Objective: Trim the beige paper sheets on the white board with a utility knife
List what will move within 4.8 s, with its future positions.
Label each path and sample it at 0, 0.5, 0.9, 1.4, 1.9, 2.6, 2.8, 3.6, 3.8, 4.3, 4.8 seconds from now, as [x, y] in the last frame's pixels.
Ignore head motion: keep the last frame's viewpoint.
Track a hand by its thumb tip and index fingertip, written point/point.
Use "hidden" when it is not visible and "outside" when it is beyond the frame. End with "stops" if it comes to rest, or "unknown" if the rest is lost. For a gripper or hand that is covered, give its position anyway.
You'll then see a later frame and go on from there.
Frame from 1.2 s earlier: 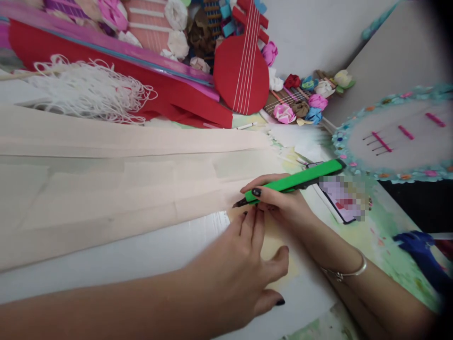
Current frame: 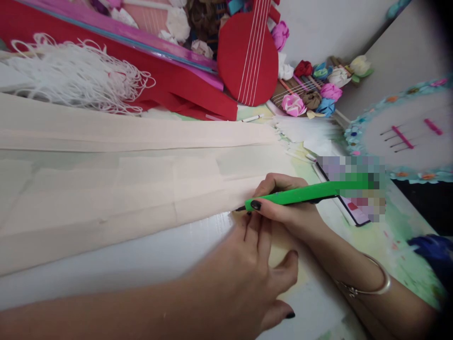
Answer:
green utility knife: [308, 194] [308, 191] [309, 190] [309, 189] [310, 189] [312, 188] [313, 187] [309, 188] [309, 190] [313, 186] [315, 185]
right hand: [250, 203]/[260, 206] [253, 201]/[263, 202] [254, 200]/[264, 203] [254, 199]/[264, 202] [253, 199]/[264, 203] [257, 198]/[266, 202] [257, 197]/[266, 200] [254, 200]/[263, 201] [253, 201]/[262, 203] [258, 199]/[266, 200] [260, 196]/[269, 199]

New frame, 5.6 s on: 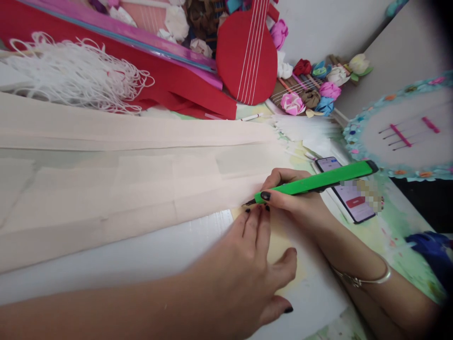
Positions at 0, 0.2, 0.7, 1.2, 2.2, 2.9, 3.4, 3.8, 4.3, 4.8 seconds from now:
green utility knife: [314, 182] [314, 182] [315, 182] [316, 181] [321, 178] [320, 179] [321, 178] stops
right hand: [260, 195]/[269, 197] [262, 194]/[270, 196] [263, 193]/[270, 196] [264, 193]/[272, 196] [269, 189]/[277, 193] [269, 188]/[276, 193] [268, 189]/[277, 194] [270, 187]/[280, 192] [272, 188]/[282, 192] [274, 186]/[283, 191]

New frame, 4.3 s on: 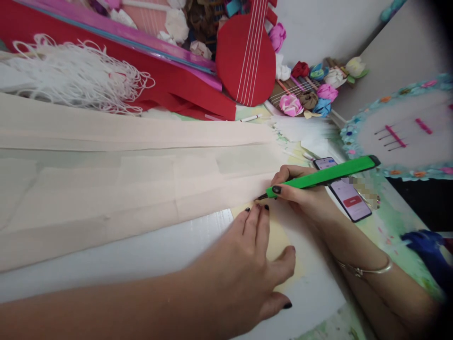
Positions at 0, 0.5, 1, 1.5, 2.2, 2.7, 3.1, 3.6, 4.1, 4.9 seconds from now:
green utility knife: [320, 177] [321, 177] [323, 174] [324, 173] [325, 172] [326, 171] [325, 171] [326, 166] [396, 165] [338, 203]
yellow paper template: [275, 243] [275, 243] [275, 243] [275, 243] [275, 243] [275, 243] [275, 243] [275, 243] [254, 284] outside
left hand: [288, 302]/[289, 246] [289, 302]/[289, 247] [288, 303]/[290, 246] [289, 302]/[289, 246] [289, 302]/[290, 247] [288, 301]/[289, 246] [289, 303]/[290, 248] [286, 302]/[288, 247] [259, 337]/[276, 267] [277, 301]/[272, 266]
right hand: [271, 187]/[281, 191] [273, 186]/[282, 190] [276, 185]/[283, 189] [278, 183]/[287, 188] [281, 181]/[289, 186] [281, 182]/[291, 186] [282, 182]/[293, 186] [295, 163]/[305, 173] [364, 138]/[346, 144] [312, 203]/[317, 195]

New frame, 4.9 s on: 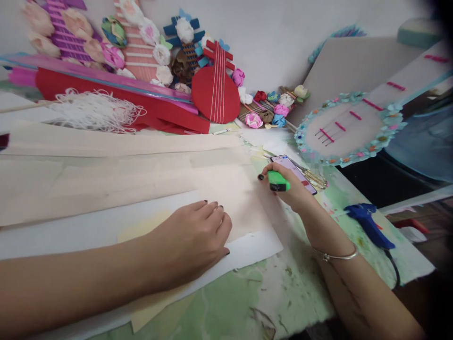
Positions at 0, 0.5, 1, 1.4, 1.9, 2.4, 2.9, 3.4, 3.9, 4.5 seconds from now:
green utility knife: [277, 180] [284, 190] [288, 190] [292, 189] [293, 189] [294, 189] [296, 189] [298, 188] [302, 189] [269, 168]
yellow paper template: [156, 274] [162, 265] stops
long beige paper sheet: [138, 178] [147, 178] [148, 178] [148, 178] [148, 178] [149, 178] [149, 178] [150, 178] [148, 178] [136, 179]
left hand: [226, 243]/[223, 220] [222, 220]/[231, 215] [215, 212]/[221, 213] [219, 213]/[223, 215] [225, 214]/[225, 208] [220, 207]/[226, 206] [224, 211]/[227, 211] [223, 208]/[229, 206] [222, 210]/[228, 210] [225, 213]/[228, 213]

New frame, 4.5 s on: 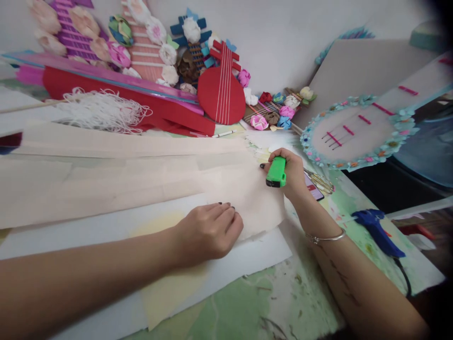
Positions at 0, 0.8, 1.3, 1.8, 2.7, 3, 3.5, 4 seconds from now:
green utility knife: [277, 172] [285, 174] [281, 177] [282, 182] [283, 186] [282, 186] [276, 187] [276, 189]
left hand: [235, 219]/[237, 219] [234, 215]/[237, 218] [234, 215]/[236, 218] [211, 195]/[224, 178] [203, 181]/[206, 187] [205, 180]/[206, 186] [208, 181]/[207, 187] [209, 179]/[206, 185]
right hand: [263, 164]/[271, 162] [269, 159]/[278, 156] [270, 161]/[277, 158] [268, 169]/[274, 168] [271, 172]/[275, 169] [269, 172]/[274, 170] [263, 176]/[266, 173] [266, 175]/[268, 173]

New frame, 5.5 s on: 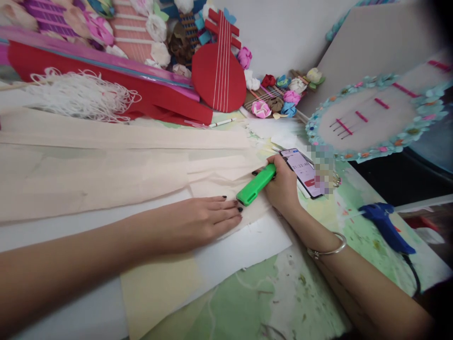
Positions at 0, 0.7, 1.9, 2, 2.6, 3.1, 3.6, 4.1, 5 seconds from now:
green utility knife: [257, 185] [269, 179] [263, 182] [263, 182] [264, 182] [273, 177] [268, 178] [264, 181] [262, 182]
long beige paper sheet: [139, 176] [144, 175] [142, 176] [142, 176] [143, 176] [146, 173] [142, 175] [140, 176] [124, 164]
small beige paper cutout: hidden hidden hidden hidden hidden [230, 208] [230, 234] [226, 228] hidden
left hand: [225, 226]/[242, 224] [221, 227]/[235, 209] [217, 221]/[237, 213] [218, 221]/[237, 213] [218, 222]/[235, 216] [212, 216]/[232, 204] [214, 229]/[234, 218] [213, 218]/[228, 216] unknown

